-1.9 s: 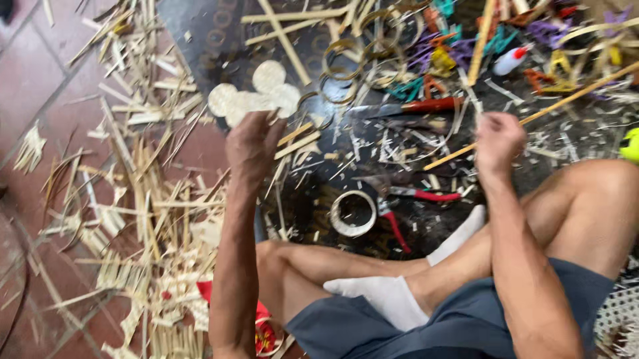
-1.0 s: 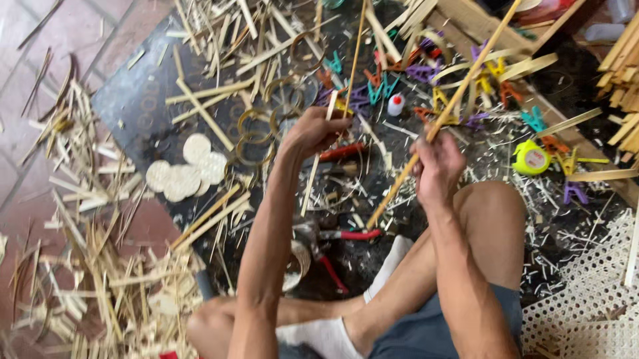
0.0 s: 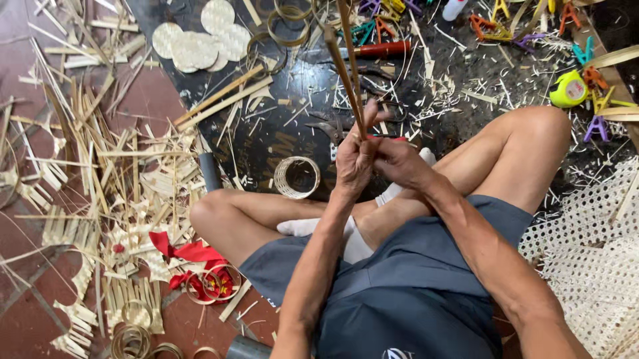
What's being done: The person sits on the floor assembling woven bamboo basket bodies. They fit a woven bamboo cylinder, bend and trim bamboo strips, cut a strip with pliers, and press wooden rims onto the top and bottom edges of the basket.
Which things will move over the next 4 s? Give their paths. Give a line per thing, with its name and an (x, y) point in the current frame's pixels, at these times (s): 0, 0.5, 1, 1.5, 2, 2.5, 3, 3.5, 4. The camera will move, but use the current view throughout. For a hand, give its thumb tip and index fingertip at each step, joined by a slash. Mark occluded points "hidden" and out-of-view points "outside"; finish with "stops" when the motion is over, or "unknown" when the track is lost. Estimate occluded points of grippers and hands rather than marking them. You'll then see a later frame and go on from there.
red-handled cutting pliers: (389, 140) (389, 140) (389, 140) (359, 147) (391, 123) (440, 72) (428, 63) (436, 74) (450, 95)
long golden bamboo strip: (344, 80) (309, 192) (361, 0) (347, 21) (373, 8) (473, 25) (455, 16) hidden hidden
short pale bamboo strip: (359, 130) (328, 123) (297, 116) (266, 109) (272, 80) (349, 67) (347, 64) (314, 77) (288, 80)
left hand: (373, 138)/(373, 112) (341, 170)/(362, 166) (364, 117)/(356, 94) (309, 76)/(305, 59) (312, 58)/(309, 56) (392, 52)/(393, 49) (387, 58)/(392, 44) (331, 70)/(333, 56) (285, 90)/(294, 85)
right hand: (369, 162)/(364, 150) (349, 173)/(342, 163) (332, 162)/(333, 150) (339, 185)/(342, 139) (386, 133)/(392, 109) (427, 97)/(430, 82) (413, 74)/(419, 66) (426, 83)/(453, 46) (296, 72)/(293, 70)

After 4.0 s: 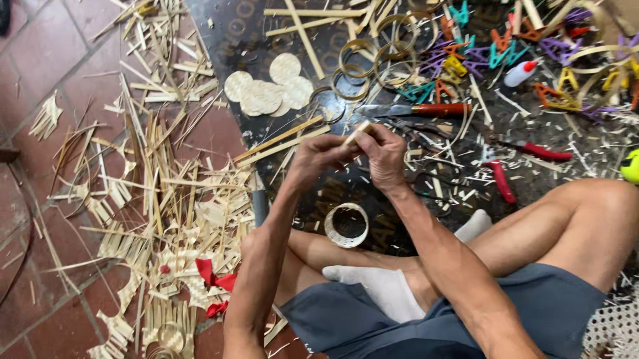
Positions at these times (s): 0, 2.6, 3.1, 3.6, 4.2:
short pale bamboo strip: (349, 140) hidden hidden (465, 166) (361, 117)
long yellow bamboo strips: hidden outside outside (464, 113) (351, 91)
left hand: (346, 148)/(354, 143) (257, 117)/(272, 118) (407, 163)/(407, 177) (479, 152)/(493, 161) (358, 97)/(372, 85)
right hand: (359, 134)/(356, 130) outside (579, 343)/(564, 338) (439, 250)/(449, 235) (393, 177)/(396, 155)

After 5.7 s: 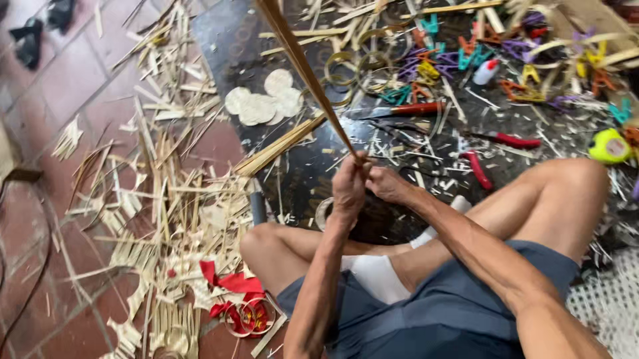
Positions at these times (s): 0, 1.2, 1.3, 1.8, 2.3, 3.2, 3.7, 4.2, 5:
red-handled cutting pliers: (484, 152) (484, 152) (475, 155) (469, 149) (464, 147) (474, 161) stops
short pale bamboo strip: hidden (359, 134) (366, 135) (387, 139) (365, 136) (311, 147) (242, 105) (290, 118) (380, 142)
long yellow bamboo strips: (310, 80) (522, 65) (548, 73) (588, 87) (588, 51) (588, 51) (587, 36) (586, 22) outside
left hand: (368, 162)/(366, 151) (414, 114)/(410, 109) (422, 120)/(419, 115) (442, 129)/(438, 127) (417, 126)/(423, 115) (314, 146)/(321, 151) (248, 102)/(253, 110) (300, 165)/(294, 171) (395, 107)/(404, 114)
right hand: (357, 179)/(356, 175) (474, 167)/(480, 153) (461, 173)/(468, 163) (452, 168)/(460, 143) (451, 158)/(467, 152) (316, 138)/(315, 141) (314, 109)/(314, 107) (596, 61)/(588, 64) (614, 37)/(623, 26)

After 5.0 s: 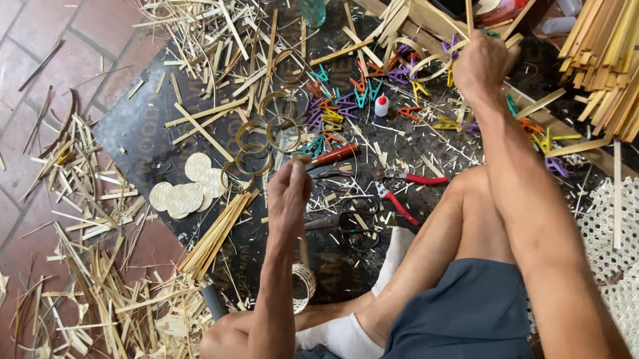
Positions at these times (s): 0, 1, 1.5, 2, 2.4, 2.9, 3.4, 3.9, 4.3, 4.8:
short pale bamboo strip: (300, 199) (275, 186) (260, 198) hidden hidden hidden hidden hidden hidden (305, 207)
long yellow bamboo strips: (469, 20) (257, 185) (236, 197) (231, 189) (269, 236) (229, 210) (268, 210) (286, 247) (276, 271) (367, 147)
left hand: (300, 165)/(313, 166) (275, 179)/(284, 165) (259, 196)/(255, 178) (290, 223)/(292, 209) (306, 232)/(306, 222) (295, 229)/(279, 218) (313, 227)/(308, 215) (314, 228)/(310, 222) (311, 228)/(305, 222) (338, 173)/(330, 161)
right hand: (465, 46)/(468, 35) (337, 230)/(339, 233) (317, 226)/(314, 233) (312, 240)/(306, 236) (317, 242)/(313, 234) (309, 242)/(306, 227) (323, 241)/(319, 237) (311, 234)/(312, 234) (306, 245)/(306, 237) (352, 207)/(358, 174)

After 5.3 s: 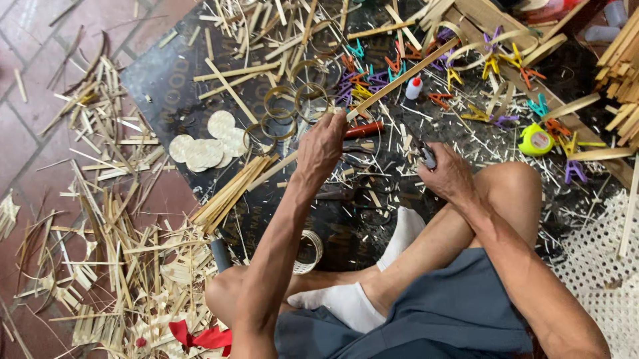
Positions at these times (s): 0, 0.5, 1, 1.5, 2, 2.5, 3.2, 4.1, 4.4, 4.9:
red-handled cutting pliers: (423, 153) (401, 154) (391, 153) (437, 171) (413, 153) stops
woven bamboo cylinder: (307, 251) (307, 251) (307, 251) (307, 251) (307, 251) (307, 251) (307, 251) (307, 251) (313, 227) (294, 228)
short pale bamboo strip: (300, 153) (318, 162) (322, 166) (273, 165) (285, 170) (156, 179) hidden hidden hidden hidden
long yellow bamboo strips: (384, 92) (400, 118) (393, 116) hidden hidden hidden hidden hidden hidden hidden
left hand: (347, 126)/(343, 120) (367, 138)/(365, 135) (364, 144)/(362, 141) (298, 144)/(295, 131) (285, 179)/(291, 177) (157, 180)/(162, 175) (305, 166)/(317, 163) (281, 254)/(275, 248) (306, 239)/(305, 233) (278, 192)/(276, 183)
right hand: (422, 161)/(429, 144) (396, 175)/(402, 146) (377, 156)/(384, 146) (416, 164)/(432, 135) (290, 168)/(287, 164) (261, 155)/(263, 158) (402, 239)/(404, 237) unknown

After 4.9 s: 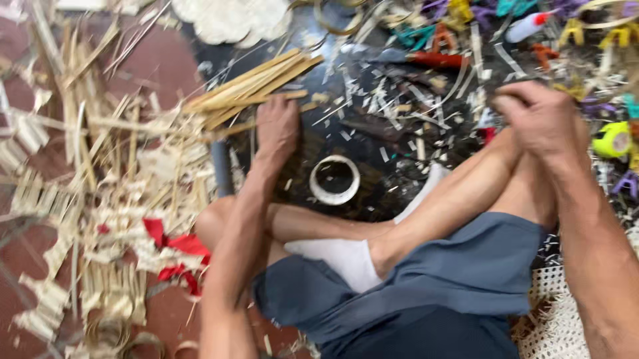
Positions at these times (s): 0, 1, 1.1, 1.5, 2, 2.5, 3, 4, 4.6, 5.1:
knife with red-brown handle: (414, 58) (420, 44) (411, 20) (352, 153) (348, 195) (348, 188) (346, 204) (342, 177) (413, 153) (478, 27)
short golden bamboo strip: (268, 120) (270, 132) (273, 132) (290, 141) (281, 149) (288, 161) (283, 156) (278, 99) (224, 75) (265, 112)
left hand: (291, 115)/(292, 103) (265, 135)/(259, 126) (270, 134)/(264, 126) (296, 141)/(289, 132) (308, 162)/(305, 154) (309, 161)/(305, 153) (286, 151)/(285, 142) (285, 150)/(275, 137) (220, 63)/(224, 75) (266, 90)/(262, 99)
right hand: (490, 100)/(490, 90) (417, 42)/(408, 37) (404, 18)/(396, 14) (350, 134)/(326, 111) (361, 200)/(334, 169) (355, 186)/(331, 155) (300, 174)/(272, 146) (321, 150)/(294, 116) (371, 112)/(360, 86) (470, 36)/(484, 8)

